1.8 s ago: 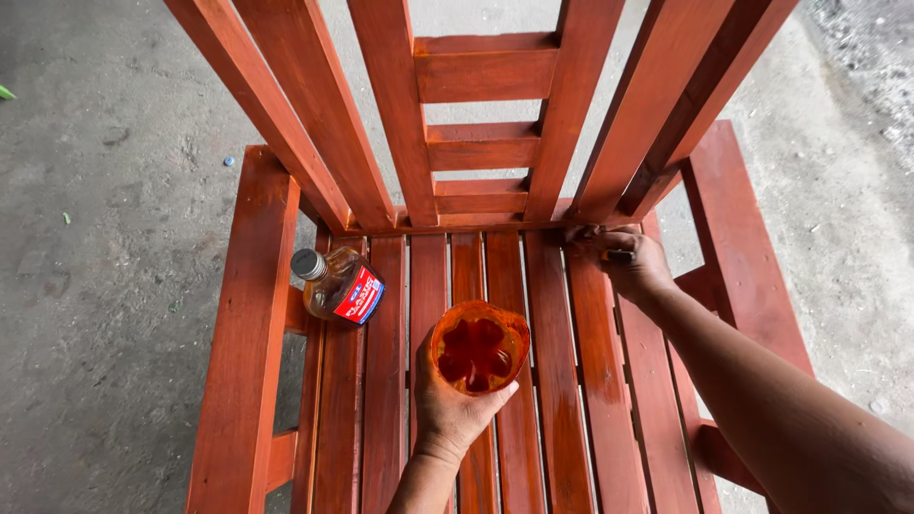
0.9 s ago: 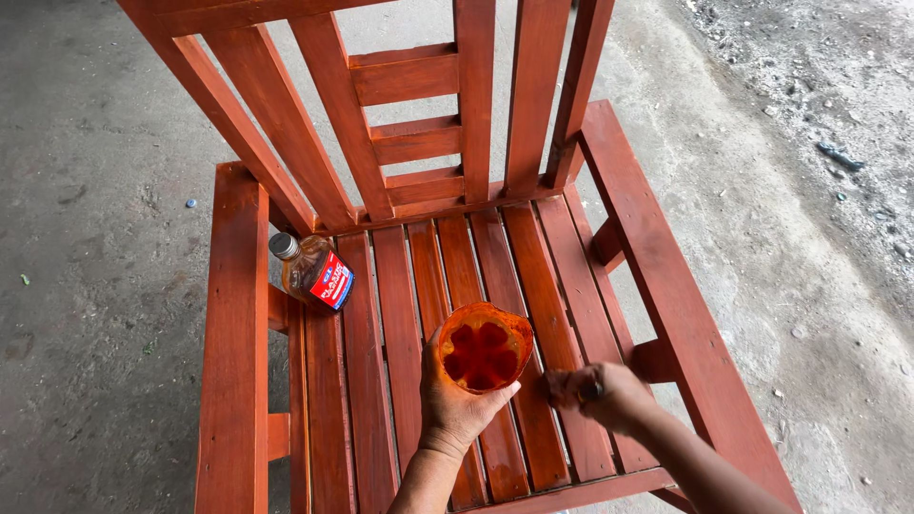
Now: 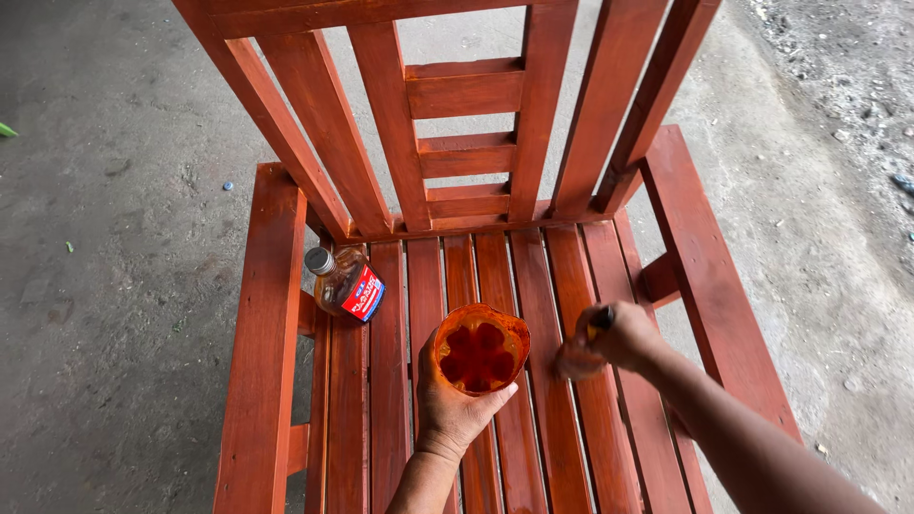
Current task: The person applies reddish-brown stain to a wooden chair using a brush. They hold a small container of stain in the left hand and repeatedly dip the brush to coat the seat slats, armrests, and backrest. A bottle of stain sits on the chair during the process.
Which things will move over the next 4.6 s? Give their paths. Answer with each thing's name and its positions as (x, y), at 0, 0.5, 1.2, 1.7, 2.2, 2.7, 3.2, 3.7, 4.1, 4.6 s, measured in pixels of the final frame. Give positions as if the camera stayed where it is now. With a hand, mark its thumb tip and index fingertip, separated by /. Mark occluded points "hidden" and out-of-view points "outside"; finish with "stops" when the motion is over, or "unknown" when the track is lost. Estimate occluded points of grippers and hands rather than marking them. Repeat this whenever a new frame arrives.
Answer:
cut plastic bottle cup of stain: (478, 350) (472, 323) (496, 310) (477, 323) (473, 304) (463, 293) (479, 292) (474, 292) (480, 288) (461, 285)
cloth-wrapped brush with yellow and black handle: (587, 341) (558, 236) (569, 400) (575, 404) (618, 264) (546, 270) (571, 262) (657, 262) (633, 259) (586, 267)
left hand: (513, 388)/(455, 328) (504, 354)/(448, 304) (527, 343)/(471, 292) (502, 359)/(456, 300) (497, 338)/(454, 279) (488, 325)/(447, 269) (502, 326)/(459, 266) (501, 327)/(458, 268) (505, 322)/(459, 262) (491, 310)/(448, 266)
right hand: (589, 349)/(583, 343) (555, 245)/(553, 236) (573, 414)/(574, 424) (578, 403)/(569, 402) (624, 252)/(637, 260) (547, 264)/(562, 267) (579, 256)/(588, 256) (663, 250)/(682, 258) (641, 249)/(661, 259) (585, 263)/(599, 270)

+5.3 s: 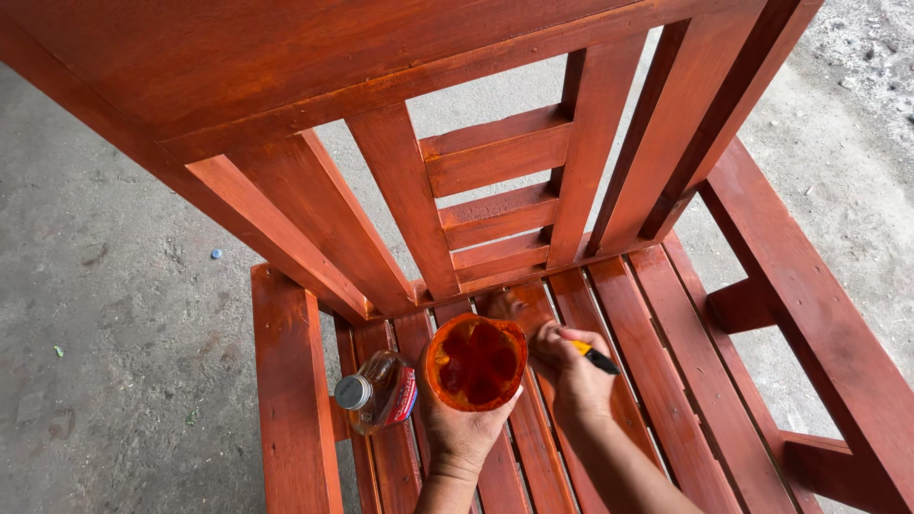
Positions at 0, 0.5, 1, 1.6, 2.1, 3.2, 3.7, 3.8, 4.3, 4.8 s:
cut plastic bottle cup of stain: (476, 363) (470, 360) (465, 348) (477, 346) (503, 351) (649, 393) (638, 399) (625, 385) (557, 340) (562, 325)
cloth-wrapped brush with yellow and black handle: (551, 330) (540, 319) (553, 317) (571, 416) (647, 312) outside outside (750, 507) (673, 282) (694, 357)
left hand: (491, 373)/(460, 338) (511, 383)/(451, 334) (513, 374)/(447, 331) (524, 370)/(450, 329) (550, 377)/(476, 331) (688, 438)/(609, 364) (679, 441)/(602, 368) (668, 429)/(593, 358) (594, 375)/(533, 314) (600, 362)/(535, 299)
right hand: (546, 339)/(558, 335) (549, 315)/(564, 309) (544, 309)/(548, 306) (570, 403)/(568, 404) (653, 322)/(640, 304) outside outside (743, 508)/(740, 509) (665, 297)/(666, 291) (683, 347)/(690, 353)

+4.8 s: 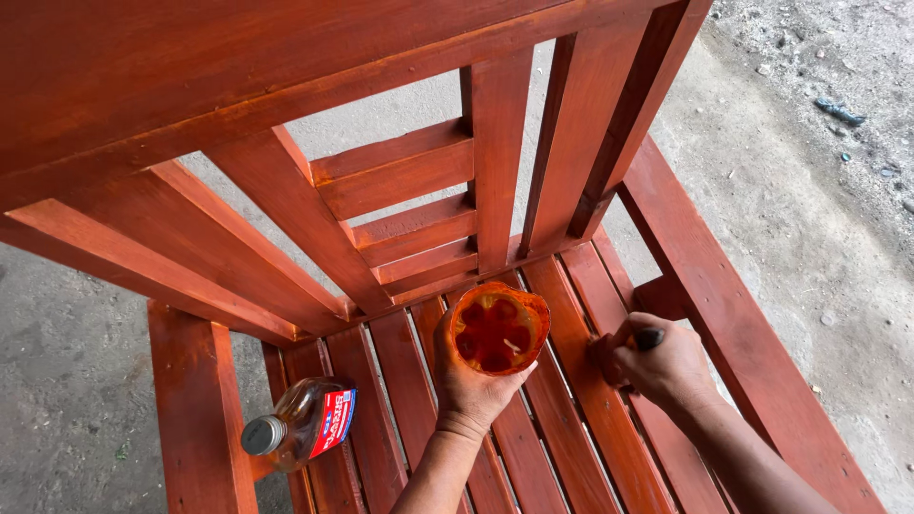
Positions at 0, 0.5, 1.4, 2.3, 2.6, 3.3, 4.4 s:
cut plastic bottle cup of stain: (498, 330) (504, 327) (597, 366) (526, 353) (499, 341) (500, 336) (503, 334)
cloth-wrapped brush with yellow and black handle: (626, 350) (608, 275) (700, 470) (632, 372) (622, 281) (624, 289) (611, 293)
left hand: (537, 363)/(471, 306) (541, 361)/(481, 302) (633, 408)/(560, 337) (563, 388)/(498, 325) (537, 376)/(476, 314) (477, 330)/(484, 306) (477, 321)/(487, 301)
right hand: (615, 341)/(622, 346) (602, 270)/(613, 274) (695, 488)/(703, 489) (617, 373)/(627, 374) (621, 278)/(632, 279) (635, 294)/(635, 289) (622, 299)/(637, 300)

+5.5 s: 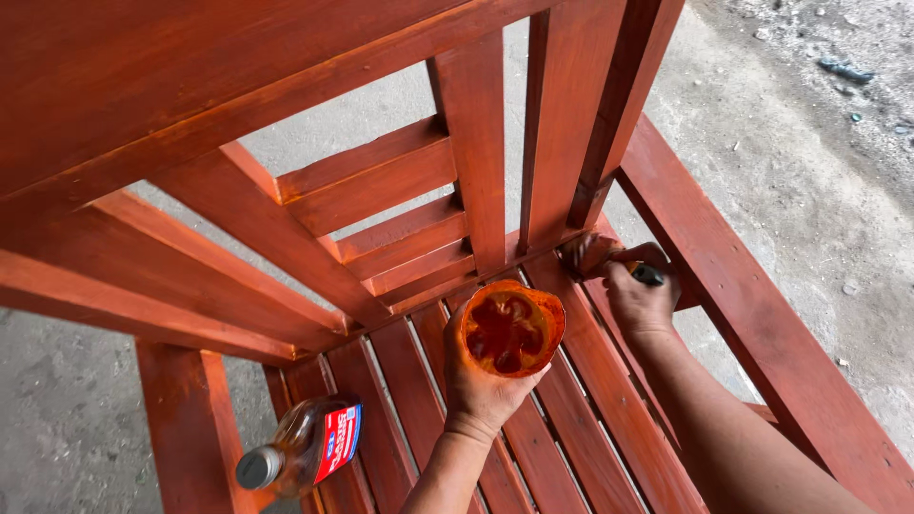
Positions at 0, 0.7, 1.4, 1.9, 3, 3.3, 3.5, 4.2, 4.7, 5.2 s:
cut plastic bottle cup of stain: (511, 330) (521, 334) (571, 377) (545, 341) (515, 331) (541, 345) (563, 359) (629, 389) (579, 377) (571, 367)
cloth-wrapped brush with yellow and black handle: (611, 263) (615, 262) (745, 479) (666, 349) (617, 235) (647, 299) (677, 357) outside (706, 382) (702, 373)
left hand: (546, 358)/(489, 299) (563, 366)/(487, 308) (618, 413)/(528, 347) (586, 377)/(508, 312) (554, 364)/(477, 310) (583, 381)/(502, 320) (610, 398)/(523, 334) (672, 435)/(579, 358) (623, 421)/(532, 353) (611, 407)/(525, 341)
right hand: (612, 263)/(619, 265) (610, 270)/(609, 270) (729, 482)/(721, 476) (671, 366)/(666, 361) (602, 249)/(605, 244) (623, 296)/(636, 301) (669, 364)/(668, 362) outside (698, 393)/(695, 391) (698, 388)/(697, 383)

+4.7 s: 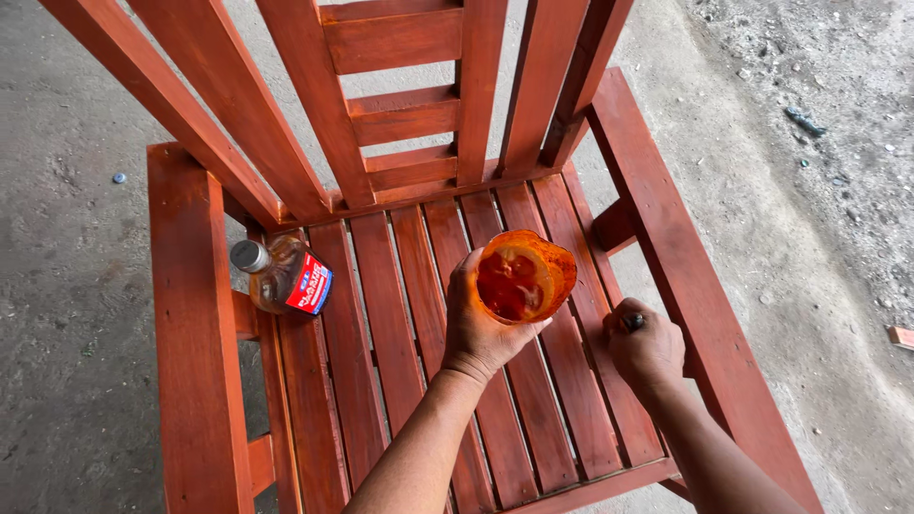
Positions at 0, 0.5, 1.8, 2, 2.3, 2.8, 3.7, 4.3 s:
cut plastic bottle cup of stain: (524, 277) (519, 268) (490, 241) (509, 253) (526, 287) (495, 252) (486, 235) (509, 254)
cloth-wrapped brush with yellow and black handle: (627, 323) (626, 318) (582, 214) (593, 289) (634, 413) (588, 293) (583, 200) (592, 309)
left hand: (552, 320)/(490, 249) (545, 308)/(487, 238) (517, 275)/(467, 213) (534, 288)/(484, 223) (552, 326)/(492, 256) (524, 290)/(468, 221) (509, 274)/(459, 200) (535, 292)/(483, 221)
right hand: (618, 330)/(617, 330) (620, 330)/(620, 328) (567, 210)/(576, 218) (583, 283)/(587, 295) (625, 413)/(621, 405) (578, 314)/(569, 299) (572, 201)/(572, 196) (593, 337)/(581, 320)

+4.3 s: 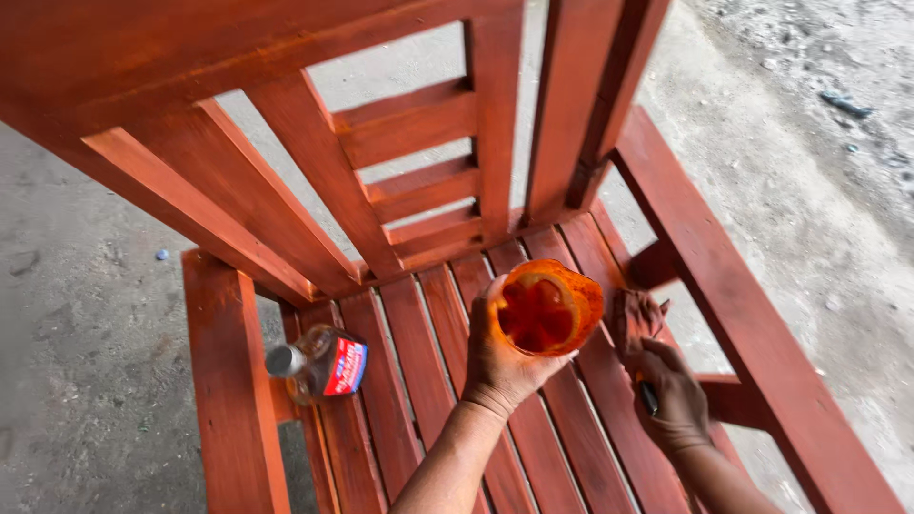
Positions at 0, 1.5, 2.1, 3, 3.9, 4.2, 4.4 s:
cut plastic bottle cup of stain: (547, 308) (595, 431) (586, 458) (576, 472) (572, 451) (552, 447) (545, 444)
cloth-wrapped brush with yellow and black handle: (641, 347) (750, 483) outside outside (714, 463) (735, 499) outside
left hand: (579, 345)/(516, 277) (632, 484)/(559, 393) (612, 507)/(546, 412) outside/(559, 426) (590, 509)/(548, 408) (568, 506)/(519, 406) (562, 504)/(512, 403)
right hand: (647, 376)/(631, 360) (731, 485)/(741, 478) outside outside (744, 487)/(756, 483) outside outside

